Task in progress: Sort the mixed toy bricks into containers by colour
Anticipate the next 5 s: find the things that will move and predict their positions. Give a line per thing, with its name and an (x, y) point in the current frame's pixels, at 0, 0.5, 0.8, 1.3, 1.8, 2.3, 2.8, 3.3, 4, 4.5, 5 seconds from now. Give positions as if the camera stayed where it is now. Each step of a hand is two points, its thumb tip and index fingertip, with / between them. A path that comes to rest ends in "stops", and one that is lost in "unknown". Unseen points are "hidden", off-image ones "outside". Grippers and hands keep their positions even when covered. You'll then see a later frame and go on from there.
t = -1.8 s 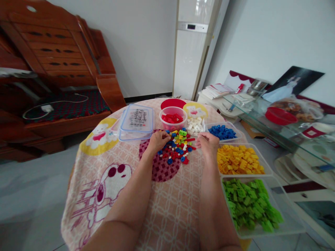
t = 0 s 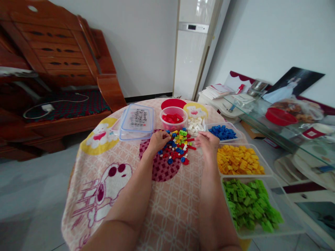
small blue brick: (182, 152) (181, 150) (185, 142) hidden hidden hidden hidden hidden hidden hidden hidden
small blue brick: (178, 150) (178, 150) (178, 150) (178, 150) (178, 150) (178, 149) (198, 133) hidden hidden hidden hidden
small blue brick: (183, 160) (183, 160) (183, 160) (183, 160) (183, 160) (183, 160) (183, 160) (183, 160) (183, 160) (186, 141) (210, 131)
right hand: (199, 135)/(197, 134) (181, 154)/(180, 153) (185, 145)/(183, 147) (214, 133)/(222, 132) (190, 139)/(188, 139) (179, 150)/(177, 150) (198, 134)/(198, 134) (214, 133)/(226, 132) (184, 162)/(187, 162) (187, 142)/(187, 144) (214, 131)/(211, 132)

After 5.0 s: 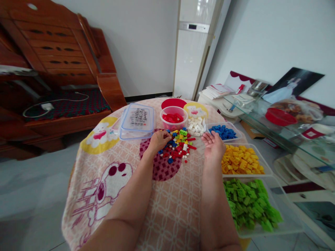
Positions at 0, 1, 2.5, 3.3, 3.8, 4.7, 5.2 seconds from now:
left hand: (170, 138)/(170, 139) (170, 137)/(170, 139) (172, 134)/(173, 134) (183, 138)/(187, 135) (187, 138)/(186, 129) (186, 139)/(183, 136) (181, 138)/(183, 131)
right hand: (214, 130)/(211, 132) (171, 159)/(170, 158) (188, 136)/(186, 131) (191, 138)/(188, 135) (191, 138)/(187, 138) stops

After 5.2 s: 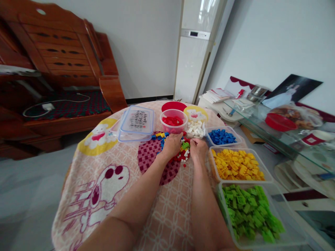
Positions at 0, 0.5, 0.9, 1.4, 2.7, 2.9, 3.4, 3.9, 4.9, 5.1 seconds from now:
small blue brick: hidden (181, 143) (183, 143) (202, 132) hidden hidden hidden hidden hidden hidden
small blue brick: hidden hidden hidden hidden (202, 137) (210, 135) hidden hidden hidden hidden
small blue brick: hidden hidden hidden hidden hidden (166, 135) (167, 136) (184, 138) hidden hidden
left hand: (180, 141)/(183, 134) (178, 145)/(183, 142) (179, 145)/(185, 140) (179, 144)/(182, 143) (175, 133)/(177, 133) (164, 131)/(165, 131) (169, 138)/(170, 136) (184, 142)/(187, 138) (151, 138)/(156, 136) (153, 137)/(156, 135)
right hand: (191, 140)/(188, 141) (189, 141)/(186, 140) (183, 145)/(180, 142) (202, 133)/(203, 132) (203, 135)/(203, 136) (211, 136)/(215, 135) (209, 137)/(210, 134) (186, 138)/(184, 137) (212, 139)/(222, 131) (213, 139)/(221, 132)

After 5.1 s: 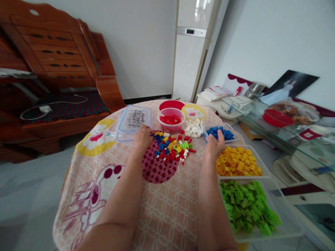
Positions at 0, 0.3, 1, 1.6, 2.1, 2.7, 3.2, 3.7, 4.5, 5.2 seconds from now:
small blue brick: (153, 136) (151, 133) (176, 137) (200, 135) hidden hidden hidden hidden hidden hidden
small blue brick: hidden hidden hidden (159, 138) (159, 137) hidden hidden hidden (180, 138) hidden
left hand: (151, 136)/(154, 135) (152, 134)/(155, 132) (174, 139)/(176, 136) (161, 132)/(162, 131) (160, 141)/(162, 137) (162, 140)/(165, 138) (164, 141)/(169, 139) (164, 141)/(167, 140) (179, 138)/(179, 138) (162, 146)/(164, 144)
right hand: (211, 136)/(218, 129) (216, 139)/(219, 130) (184, 133)/(181, 135) (203, 132)/(202, 133) (209, 135)/(212, 131) (201, 134)/(200, 132) (190, 135)/(188, 134) (189, 135)/(186, 135) (182, 136)/(182, 137) (209, 134)/(215, 131)

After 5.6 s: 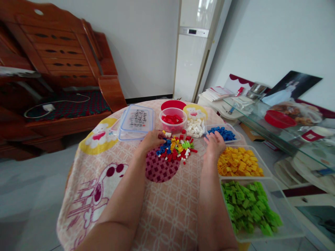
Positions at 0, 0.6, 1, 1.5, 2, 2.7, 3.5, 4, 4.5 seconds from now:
small blue brick: (163, 137) (182, 136) (206, 133) hidden hidden hidden hidden hidden hidden
small blue brick: hidden hidden (169, 143) (170, 142) (171, 136) (181, 136) hidden hidden hidden
left hand: (165, 141)/(166, 139) (184, 142)/(185, 136) (169, 138)/(169, 136) (169, 144)/(171, 142) (170, 138)/(172, 134) (182, 141)/(184, 132) (163, 146)/(164, 145) (165, 145)/(165, 144) (171, 138)/(172, 137)
right hand: (210, 134)/(214, 131) (183, 135)/(182, 136) (207, 134)/(208, 132) (212, 136)/(216, 132) (209, 134)/(208, 132) (182, 135)/(181, 136) (212, 135)/(221, 130) (213, 136)/(222, 129) (188, 133)/(186, 134)

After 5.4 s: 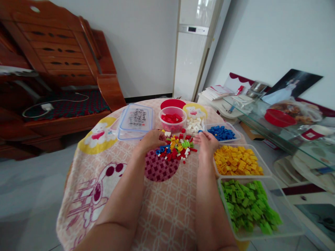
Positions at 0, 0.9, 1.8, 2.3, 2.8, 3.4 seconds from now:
right hand: (200, 131)/(200, 131) (222, 135)/(226, 128) (216, 131)/(218, 133) (216, 135)/(218, 133) unknown

